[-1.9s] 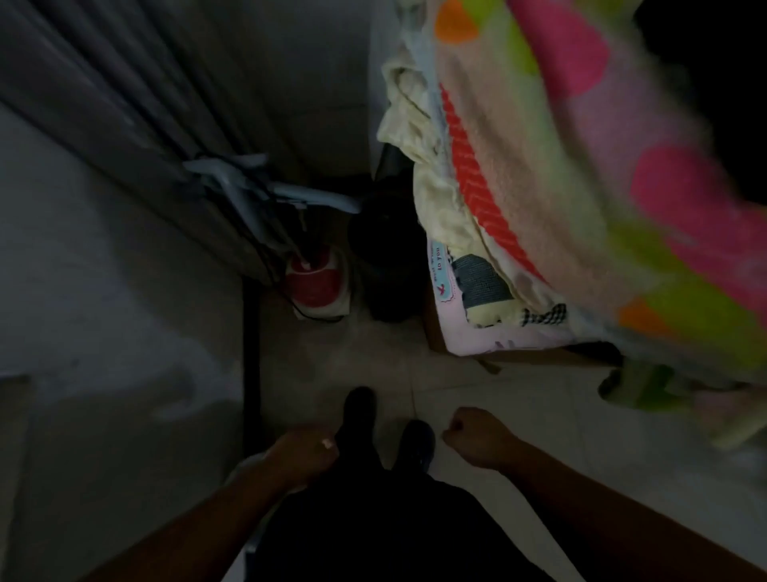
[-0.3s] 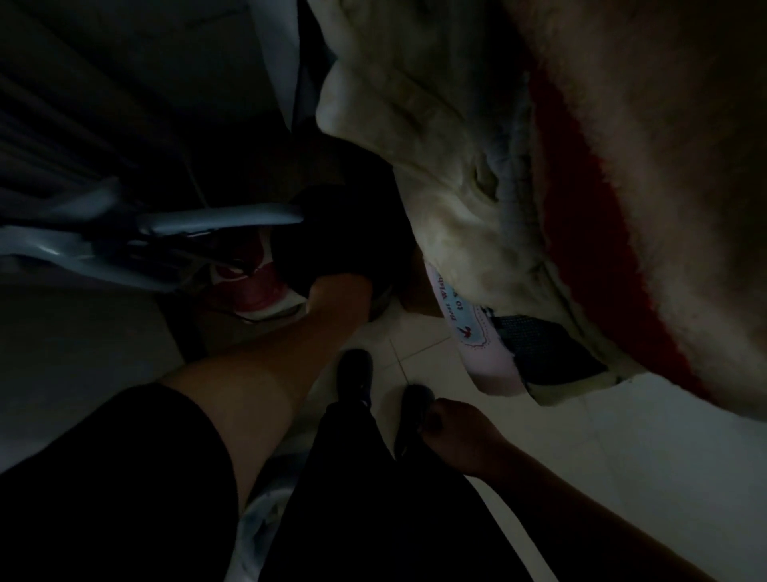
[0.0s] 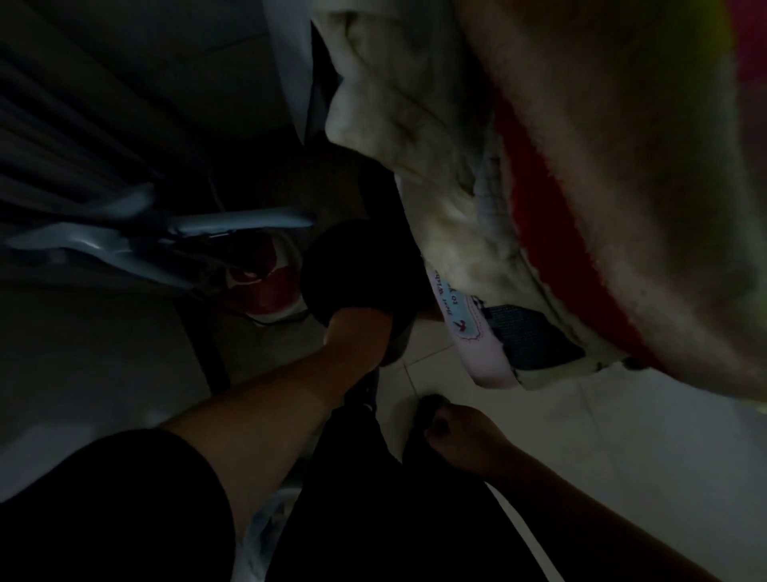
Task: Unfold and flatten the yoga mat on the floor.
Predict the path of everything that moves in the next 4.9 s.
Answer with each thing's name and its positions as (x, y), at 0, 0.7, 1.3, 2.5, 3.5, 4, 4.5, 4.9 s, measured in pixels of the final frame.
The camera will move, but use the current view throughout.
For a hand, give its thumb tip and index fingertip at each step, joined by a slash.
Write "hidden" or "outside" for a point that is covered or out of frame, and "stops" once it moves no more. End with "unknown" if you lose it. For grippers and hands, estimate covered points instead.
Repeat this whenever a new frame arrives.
black yoga mat: (360, 282) (468, 484) outside outside outside outside outside outside
left hand: (374, 330)/(370, 328) (444, 511)/(422, 497) outside outside outside outside outside outside
right hand: (427, 426)/(432, 429) (583, 502)/(616, 511) (652, 557)/(680, 571) outside outside outside outside outside

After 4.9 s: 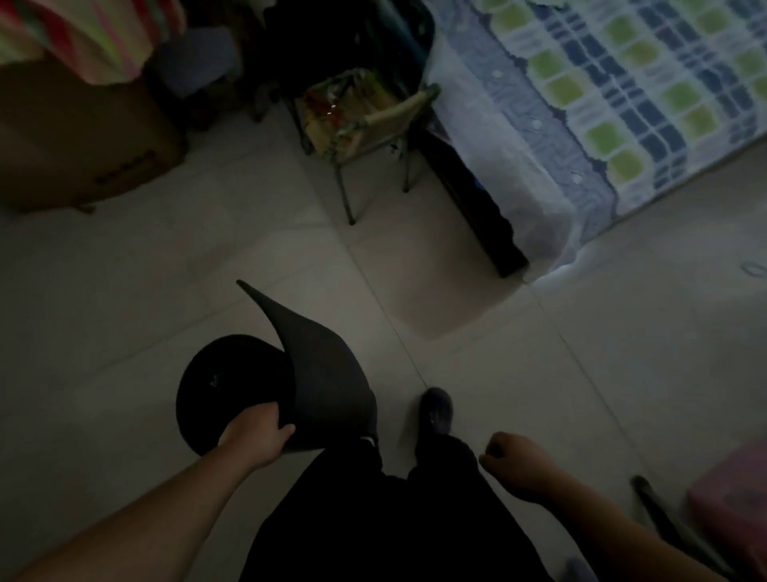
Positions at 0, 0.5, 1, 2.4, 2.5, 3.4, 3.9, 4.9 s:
black yoga mat: (276, 384) (295, 354) (291, 263) (350, 328) (350, 330) (343, 332) (319, 350) (251, 387)
left hand: (295, 423)/(286, 407) (315, 385)/(309, 386) (277, 280)/(281, 282) unknown
right hand: (481, 457)/(494, 465) (343, 305)/(366, 327) (333, 241)/(341, 244) (398, 369)/(399, 370) (396, 372)/(398, 379) (397, 369)/(379, 352) (336, 395)/(324, 372) (280, 450)/(275, 418)

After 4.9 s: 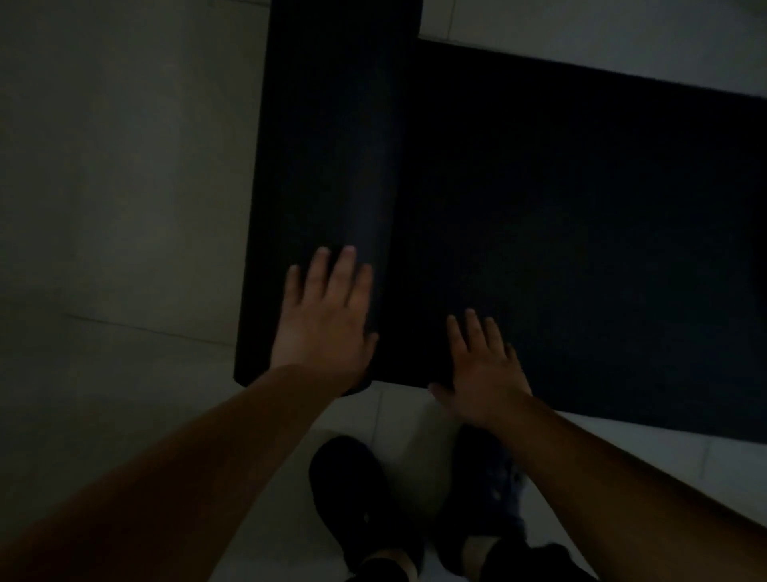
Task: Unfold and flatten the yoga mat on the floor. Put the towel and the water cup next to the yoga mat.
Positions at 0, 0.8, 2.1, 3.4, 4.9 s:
black yoga mat: (479, 222) (371, 194) (144, 159) (64, 160) (515, 198)
left hand: (379, 335)/(363, 266) (223, 285)/(170, 255) outside outside unknown
right hand: (428, 383)/(452, 316) (413, 331)/(420, 279) (96, 344)/(136, 273) (69, 297)/(97, 232) unknown

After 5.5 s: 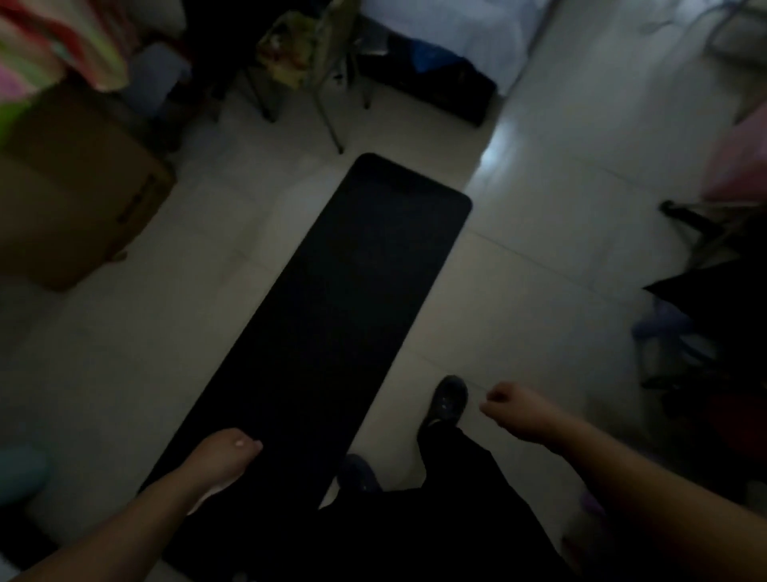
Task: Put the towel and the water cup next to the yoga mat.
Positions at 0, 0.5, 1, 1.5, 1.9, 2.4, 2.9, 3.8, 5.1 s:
left hand: (255, 446)/(242, 461) (470, 294)/(463, 303) (500, 205)/(499, 206) (622, 75)/(608, 86) (657, 39)/(650, 46) outside outside outside outside
right hand: (481, 410)/(494, 420) (640, 417)/(656, 425) (673, 275)/(676, 284) (736, 196)/(759, 194) outside outside outside outside outside

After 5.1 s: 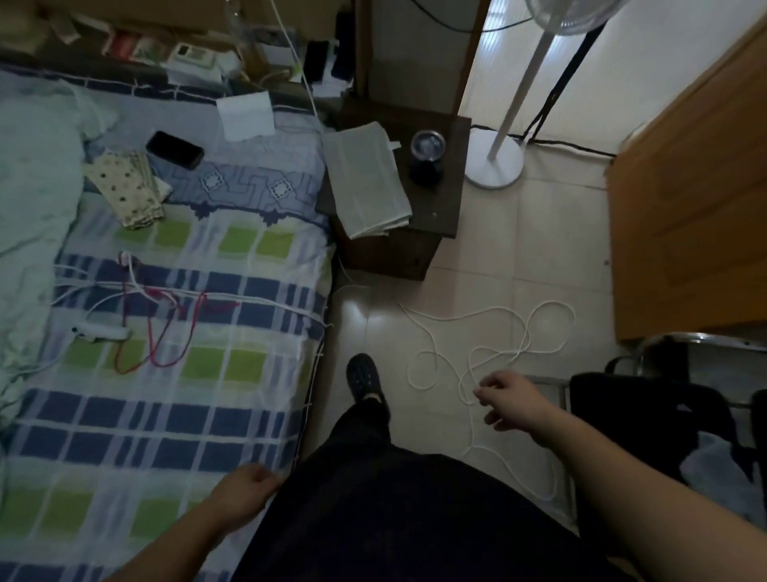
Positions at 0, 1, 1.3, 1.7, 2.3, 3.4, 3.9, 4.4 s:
folded pale towel: (364, 180) (364, 180) (363, 175) (364, 175) (355, 189) (368, 361) (465, 581) outside
dark cup with clear lid: (427, 156) (427, 156) (427, 156) (428, 156) (433, 157) (362, 181) (324, 370) outside
left hand: (279, 479)/(269, 499) (354, 184)/(352, 197) (350, 168)/(341, 182) (359, 153)/(350, 164) (343, 168)/(343, 174) (345, 363)/(342, 358) outside outside
right hand: (478, 392)/(480, 394) (453, 167)/(460, 171) (426, 169)/(431, 167) (424, 172)/(424, 173) (434, 173)/(434, 179) (386, 174)/(403, 170) (352, 357)/(363, 351) (316, 574)/(322, 565)

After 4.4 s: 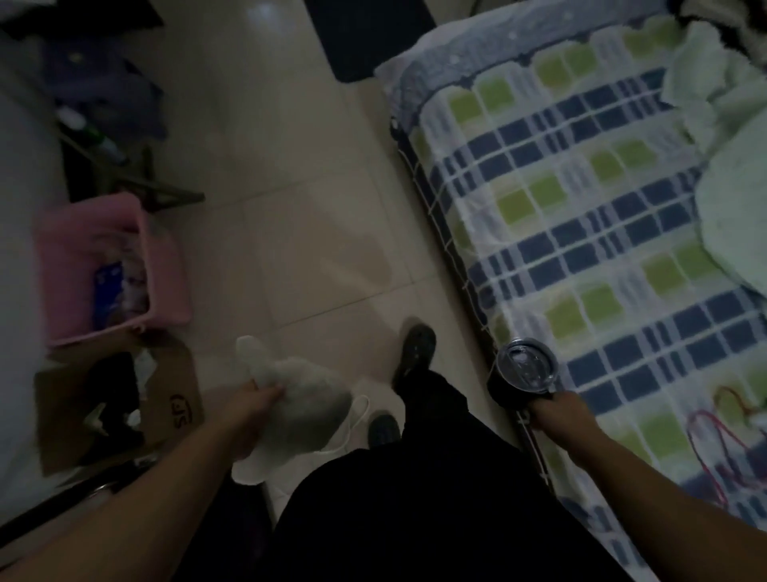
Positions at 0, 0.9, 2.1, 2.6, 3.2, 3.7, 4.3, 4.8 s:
folded pale towel: (294, 408) (200, 212) outside outside outside outside (257, 18) (264, 42)
dark cup with clear lid: (523, 373) (403, 121) outside outside outside outside (301, 15) (299, 20)
left hand: (284, 383)/(290, 378) (193, 209)/(201, 201) outside outside outside outside (252, 23)/(253, 28) (261, 45)/(259, 55)
right hand: (531, 410)/(533, 420) (418, 138)/(428, 148) outside outside outside (300, 1)/outside (296, 18)/(303, 28) (295, 27)/(298, 32)

